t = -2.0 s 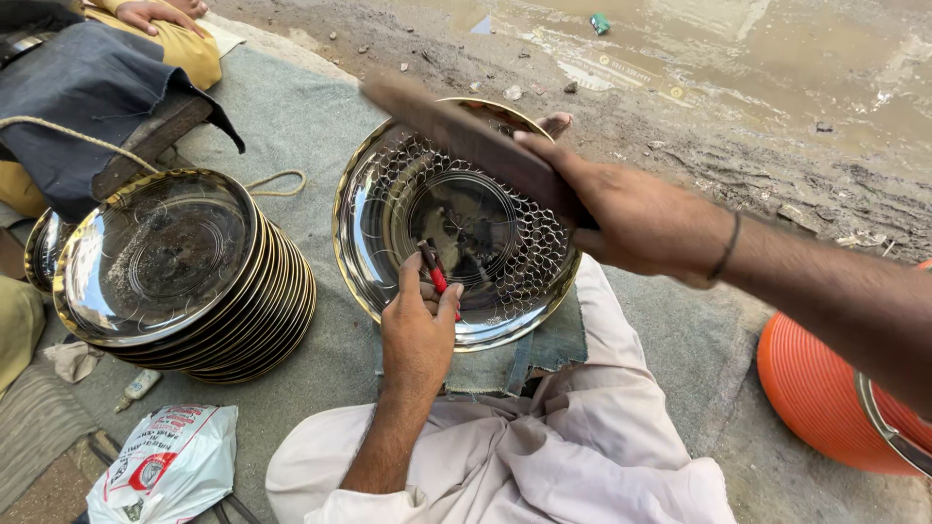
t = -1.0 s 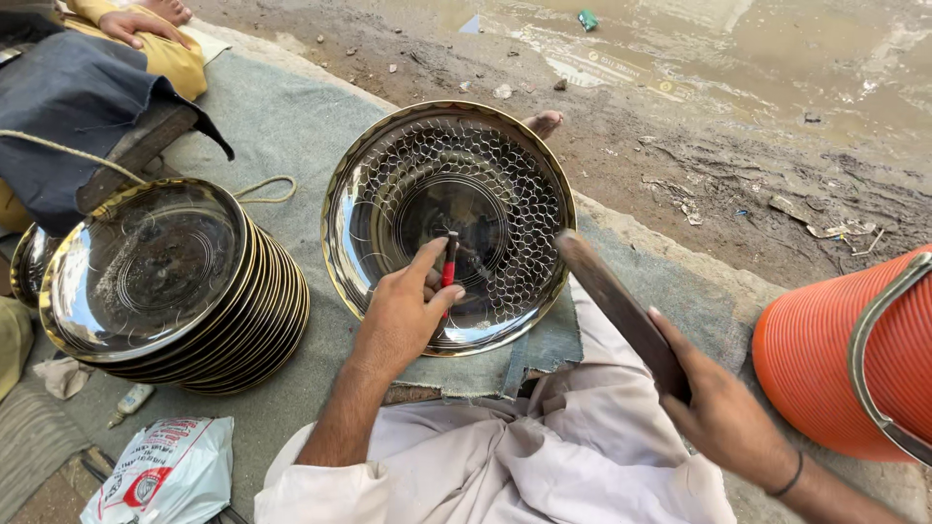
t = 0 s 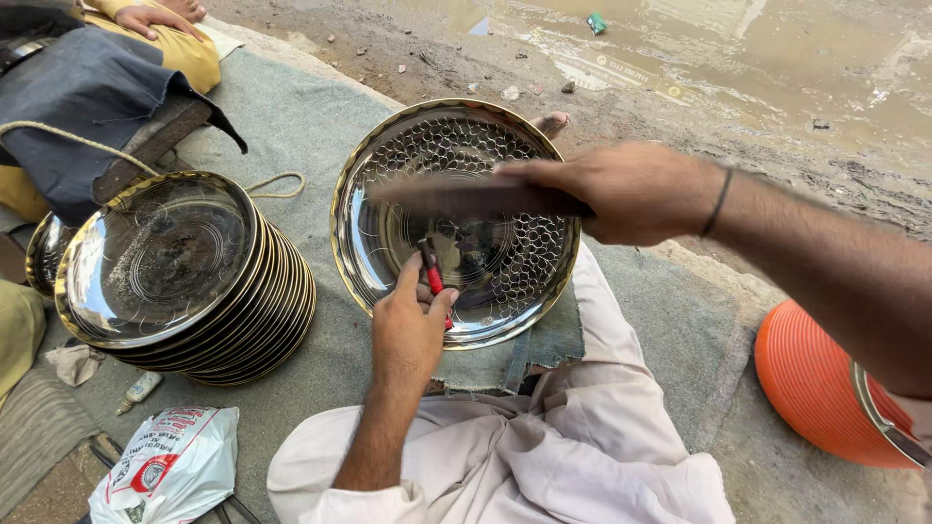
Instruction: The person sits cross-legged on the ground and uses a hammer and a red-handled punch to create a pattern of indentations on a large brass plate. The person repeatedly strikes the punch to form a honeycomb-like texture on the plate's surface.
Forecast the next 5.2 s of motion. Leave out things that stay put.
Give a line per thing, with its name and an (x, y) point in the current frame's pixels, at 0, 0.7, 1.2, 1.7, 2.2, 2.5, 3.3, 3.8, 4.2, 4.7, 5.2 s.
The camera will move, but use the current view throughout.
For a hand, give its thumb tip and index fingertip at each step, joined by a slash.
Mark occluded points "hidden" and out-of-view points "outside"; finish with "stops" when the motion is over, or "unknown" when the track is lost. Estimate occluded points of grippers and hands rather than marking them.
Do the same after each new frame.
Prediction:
flat wooden hammer stick: (546, 196) (665, 322) (556, 221) (628, 244) (647, 257) (622, 246) (559, 178) (609, 181) (623, 271) (628, 377) (604, 193)
red-handled punch: (435, 278) (459, 280) (430, 280) (461, 279) (465, 275) (468, 276) (432, 279) (453, 273) (475, 281) (492, 319) (449, 273)
left hand: (453, 295)/(424, 257) (471, 299)/(463, 250) (446, 298)/(414, 261) (471, 300)/(464, 250) (476, 298)/(462, 248) (475, 301)/(465, 250) (449, 287)/(417, 259) (470, 290)/(448, 247) (482, 304)/(478, 256) (486, 335)/(515, 303) (464, 292)/(440, 249)
right hand: (572, 226)/(493, 160) (649, 360)/(648, 272) (595, 244)/(520, 197) (625, 288)/(605, 203) (647, 300)/(614, 217) (644, 280)/(583, 216) (552, 201)/(478, 177) (611, 232)/(583, 144) (650, 312)/(601, 236) (642, 429)/(635, 344) (612, 256)/(589, 158)

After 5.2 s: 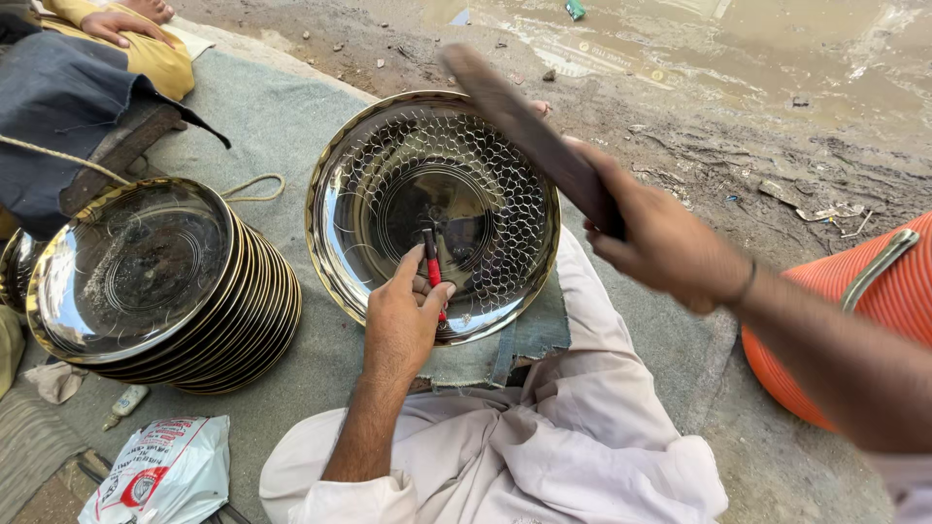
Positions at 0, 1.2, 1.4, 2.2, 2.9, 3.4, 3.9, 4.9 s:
flat wooden hammer stick: (582, 182) (596, 199) (603, 197) (508, 165) (544, 157) (446, 164) (587, 156) (488, 157)
red-handled punch: (434, 271) (460, 272) (445, 273) (420, 294) (435, 279) (427, 291) (452, 275) (450, 280)
left hand: (450, 289)/(423, 247) (473, 294)/(456, 253) (463, 291)/(443, 255) (438, 292)/(412, 291) (456, 287)/(440, 283) (449, 290)/(420, 292) (476, 285)/(457, 277) (471, 282)/(437, 261)
right hand: (594, 245)/(566, 148) (620, 236)/(556, 174) (623, 229)/(552, 168) (501, 180)/(431, 179) (535, 180)/(462, 167) (482, 174)/(395, 164) (582, 179)/(480, 161) (524, 172)/(433, 143)

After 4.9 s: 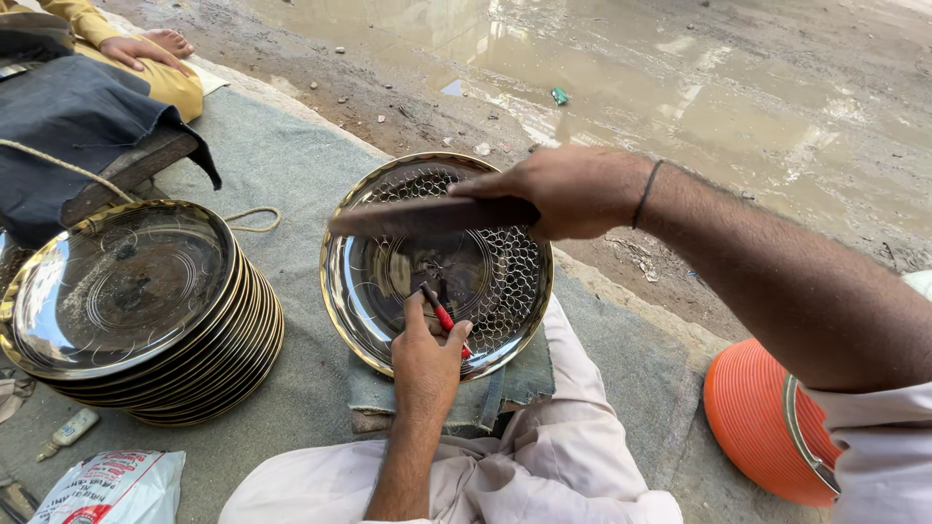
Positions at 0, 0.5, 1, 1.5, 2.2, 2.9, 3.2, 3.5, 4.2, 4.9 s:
flat wooden hammer stick: (502, 211) (563, 248) (639, 396) (647, 448) (637, 408) (666, 254) (451, 188) (519, 244) (611, 407) (606, 357)
red-handled punch: (444, 317) (467, 310) (512, 339) (502, 329) (504, 331) (440, 314) (432, 321) (443, 312) (498, 336) (486, 318)
left hand: (465, 323)/(433, 297) (485, 327)/(463, 285) (511, 362)/(527, 318) (493, 350)/(515, 308) (494, 350)/(520, 318) (461, 323)/(426, 293) (452, 327)/(419, 300) (459, 322)/(435, 285) (493, 351)/(516, 323) (488, 339)/(502, 296)
right hand: (532, 229)/(453, 191) (586, 283)/(528, 223) (644, 437)/(654, 351) (628, 500)/(659, 426) (617, 476)/(642, 394) (551, 317)/(566, 268) (485, 258)/(464, 183) (522, 256)/(455, 207) (616, 452)/(638, 372) (610, 390)/(626, 320)

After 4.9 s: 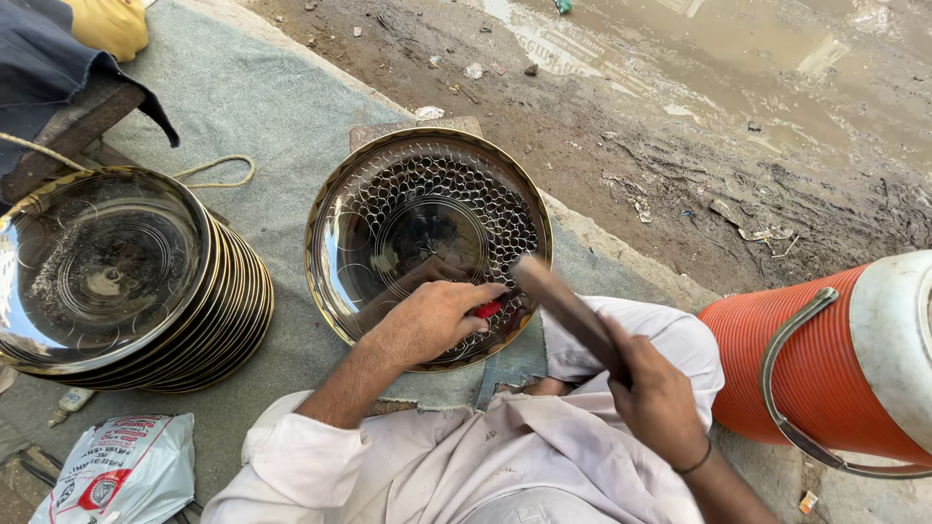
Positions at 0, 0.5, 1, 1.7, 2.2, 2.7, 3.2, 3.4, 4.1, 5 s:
flat wooden hammer stick: (604, 345) (632, 227) (497, 221) (628, 391) (621, 328) (569, 256) (498, 229) (535, 234) (617, 378) (540, 232)
red-handled punch: (488, 309) (437, 294) (438, 286) (482, 300) (486, 309) (426, 292) (433, 287) (447, 289) (494, 299) (441, 285)
left hand: (489, 330)/(503, 285) (454, 307)/(426, 274) (451, 299)/(427, 264) (486, 318)/(498, 277) (486, 323)/(503, 287) (444, 299)/(414, 269) (446, 298)/(426, 268) (460, 301)/(440, 266) (494, 316)/(519, 279) (453, 299)/(435, 263)
right hand: (606, 375)/(626, 310) (542, 307)/(579, 236) (540, 246)/(478, 206) (610, 425)/(642, 359) (599, 374)/(617, 305) (578, 268)/(516, 227) (521, 236)/(454, 206) (566, 265)/(506, 209) (600, 408)/(633, 339) (562, 270)/(515, 199)

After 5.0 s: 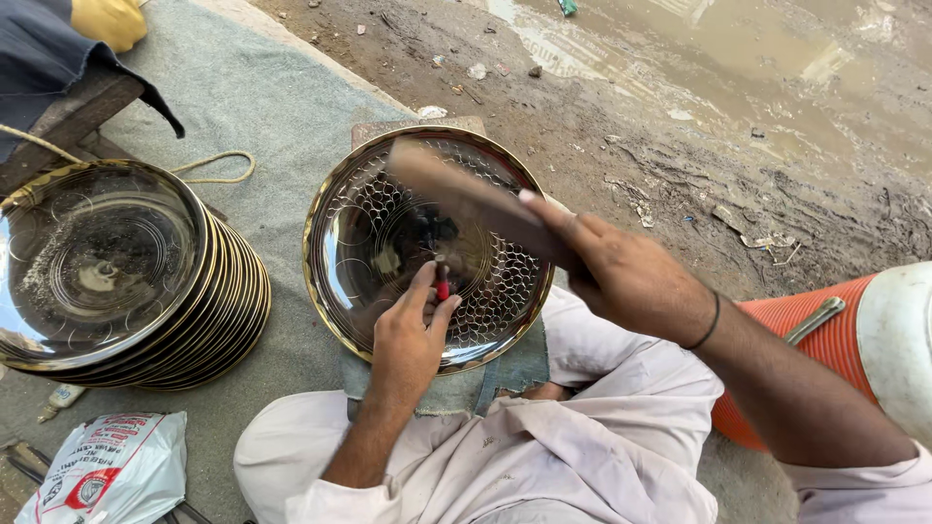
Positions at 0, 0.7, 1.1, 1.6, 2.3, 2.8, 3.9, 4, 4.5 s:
flat wooden hammer stick: (546, 237) (590, 250) (588, 246) (629, 335) (634, 372) (608, 283) (620, 368) (605, 354) (557, 235)
red-handled punch: (443, 288) (459, 272) (459, 268) (495, 289) (495, 285) (468, 275) (486, 301) (474, 294) (432, 285)
left hand: (455, 302)/(437, 266) (471, 287)/(456, 242) (468, 285)/(454, 239) (492, 308)/(520, 267) (493, 304)/(515, 261) (475, 287)/(478, 241) (478, 314)/(507, 286) (475, 308)/(493, 270) (449, 295)/(424, 260)
right hand: (567, 276)/(522, 204) (594, 261)/(542, 206) (612, 274)/(566, 206) (618, 383)/(628, 306) (607, 401)/(647, 338) (621, 321)/(594, 247) (598, 397)/(631, 327) (601, 380)/(610, 309) (592, 247)/(516, 206)

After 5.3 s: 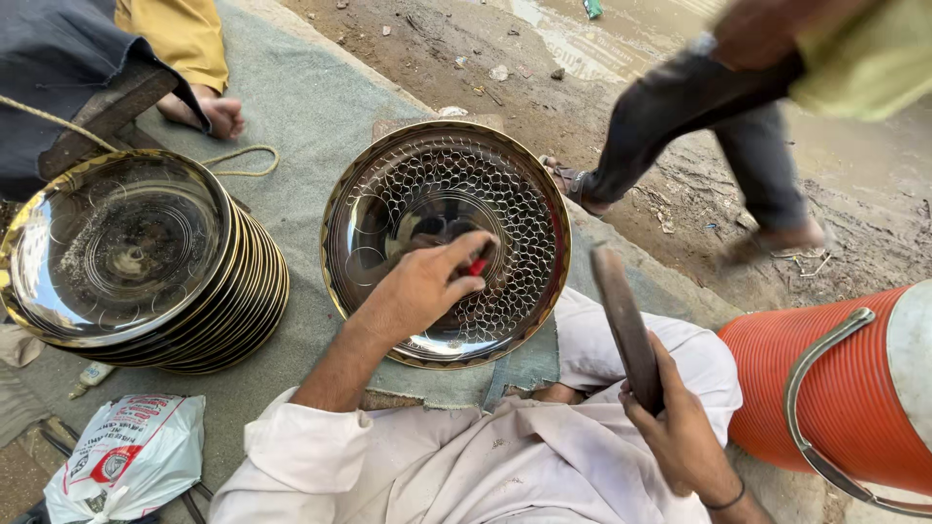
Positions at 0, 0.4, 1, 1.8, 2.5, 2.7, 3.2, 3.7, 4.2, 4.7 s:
flat wooden hammer stick: (641, 364) (654, 344) (567, 233) (570, 245) (619, 356) (605, 333) (508, 248) (613, 357) (534, 241) (486, 239)
red-handled punch: (478, 265) (491, 288) (433, 279) (380, 292) (477, 300) (473, 304) (427, 298) (491, 315) (438, 290) (413, 303)
left hand: (479, 287)/(485, 246) (486, 306)/(514, 265) (446, 291)/(426, 250) (399, 297)/(370, 270) (474, 320)/(493, 275) (473, 323)/(490, 277) (446, 305)/(421, 275) (482, 331)/(509, 299) (449, 309)/(431, 268) (434, 308)/(403, 285)
right hand: (624, 400)/(643, 326) (617, 382)/(660, 320) (574, 269)/(536, 194) (544, 283)/(589, 208) (599, 386)/(626, 318) (618, 366)/(596, 293) (532, 271)/(474, 215) (587, 395)/(616, 331) (552, 277)/(504, 214) (490, 241)/(396, 228)

